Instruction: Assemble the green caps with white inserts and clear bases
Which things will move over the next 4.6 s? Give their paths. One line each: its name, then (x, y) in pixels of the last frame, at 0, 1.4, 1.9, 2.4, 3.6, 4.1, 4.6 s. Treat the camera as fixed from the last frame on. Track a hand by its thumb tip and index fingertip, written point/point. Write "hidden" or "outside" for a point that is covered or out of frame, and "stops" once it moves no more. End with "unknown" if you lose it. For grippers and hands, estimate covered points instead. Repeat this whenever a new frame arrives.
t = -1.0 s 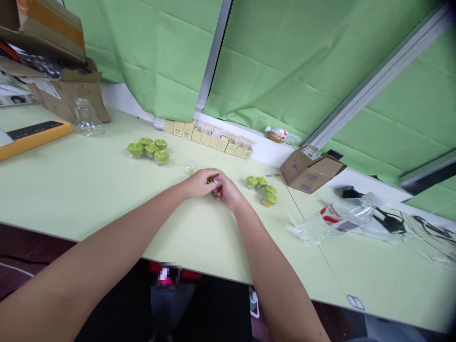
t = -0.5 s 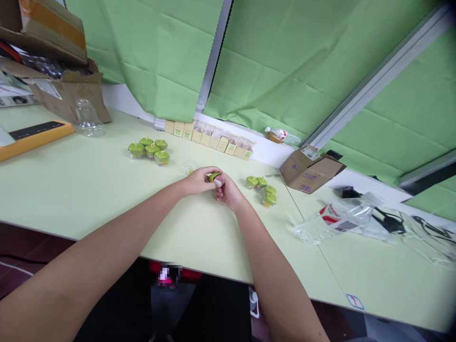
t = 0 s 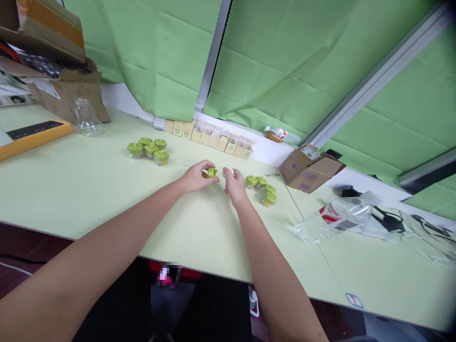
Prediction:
white insert: (225, 174) hidden hidden hidden (216, 184) stops
left hand: (219, 180)/(215, 169) (218, 184)/(226, 171) (219, 184)/(226, 172) (218, 181)/(222, 168) (214, 182)/(216, 169) (215, 181)/(220, 170) (213, 182)/(223, 171)
right hand: (225, 168)/(225, 172) (218, 178)/(217, 178) (218, 178)/(217, 179) (219, 175)/(220, 176) (223, 171)/(223, 172) (218, 174)/(216, 174) (219, 178)/(216, 178)

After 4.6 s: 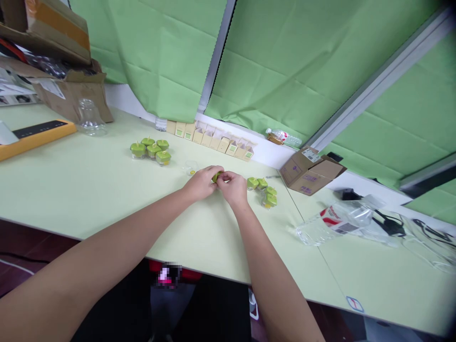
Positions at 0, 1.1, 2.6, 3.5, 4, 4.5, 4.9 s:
green cap: (217, 177) (216, 178) (222, 173) (210, 164) stops
white insert: (218, 185) (218, 185) (218, 185) (220, 177) (220, 171) (217, 168) (217, 168)
left hand: (214, 183)/(225, 173) (214, 183)/(226, 174) (220, 173)/(219, 171) (208, 161)/(209, 160) (211, 160)/(213, 162) stops
right hand: (221, 179)/(217, 179) (221, 175)/(216, 178) (223, 173)/(224, 171) (217, 184)/(218, 173) (222, 171)/(224, 168) (218, 170)/(222, 166) (217, 171)/(220, 165)

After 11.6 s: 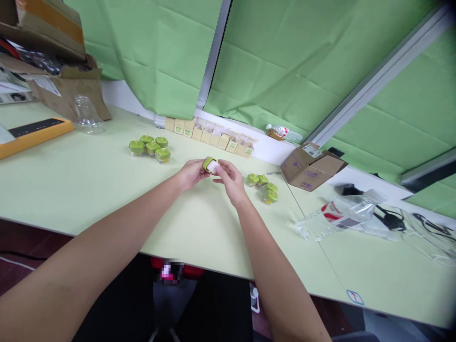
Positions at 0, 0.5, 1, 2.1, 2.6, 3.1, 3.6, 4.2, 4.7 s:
white insert: (212, 167) (212, 164) (216, 170) (214, 167) (213, 164) (213, 164) (213, 167) (221, 171) (216, 173)
left hand: (212, 160)/(214, 163) (212, 164)/(215, 163) (215, 160)/(217, 165) (213, 159)/(215, 163) (211, 161)/(214, 163) (212, 159)/(214, 163) (213, 159)/(214, 165) (219, 166)/(219, 170) (221, 168)/(220, 172)

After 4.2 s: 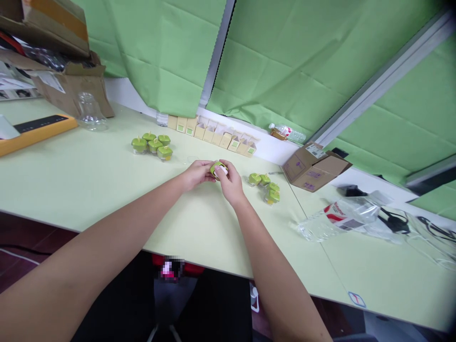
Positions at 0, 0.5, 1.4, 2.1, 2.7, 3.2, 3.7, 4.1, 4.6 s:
green cap: (216, 168) (215, 168) (211, 163) (221, 174) (224, 169) (212, 176) (192, 161) (176, 148) (176, 148)
white insert: (223, 170) (219, 172) (216, 165) (217, 180) hidden hidden hidden hidden hidden
clear plastic base: hidden hidden hidden hidden (205, 171) (211, 180) (190, 165) (176, 154) (176, 154)
green cap: (254, 178) (254, 178) (254, 178) (254, 178) (254, 178) (254, 178) (253, 177) (252, 177) (215, 175)
clear plastic base: (253, 183) (253, 183) (253, 183) (253, 183) (253, 183) (253, 183) (238, 182) (227, 181) (214, 179)
left hand: (222, 165)/(221, 169) (223, 167)/(222, 171) (215, 158)/(217, 162) (222, 168)/(222, 173) (209, 180)/(212, 164) (220, 185)/(223, 168) (185, 161)/(193, 156) (196, 170)/(201, 165) (222, 185)/(224, 169)
right hand: (216, 167)/(218, 162) (222, 166)/(217, 164) (223, 167)/(224, 164) (214, 175)/(214, 169) (228, 164)/(226, 164) (214, 174)/(212, 173) (254, 167)/(253, 163) (257, 180)/(252, 176) (218, 172)/(217, 173)

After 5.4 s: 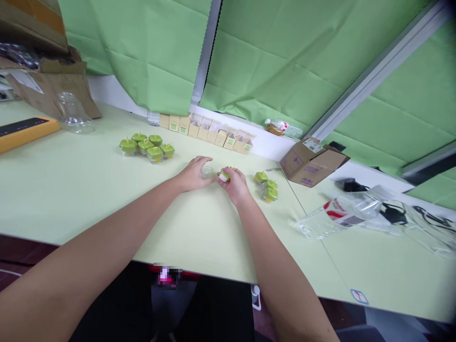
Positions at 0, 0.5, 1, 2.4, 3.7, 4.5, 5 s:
green cap: (224, 174) (225, 172) (228, 166) (218, 169) (220, 170) (208, 160) (211, 169)
left hand: (212, 181)/(213, 161) (208, 183)/(216, 164) (207, 183)/(215, 165) (214, 179)/(227, 164) (214, 178)/(229, 167) (219, 168)/(213, 155) (215, 175)/(221, 163)
right hand: (223, 169)/(228, 169) (223, 168)/(228, 168) (222, 164)/(226, 164) (217, 161)/(216, 171) (212, 172)/(214, 168) (216, 183)/(217, 175) (215, 168)/(214, 166)

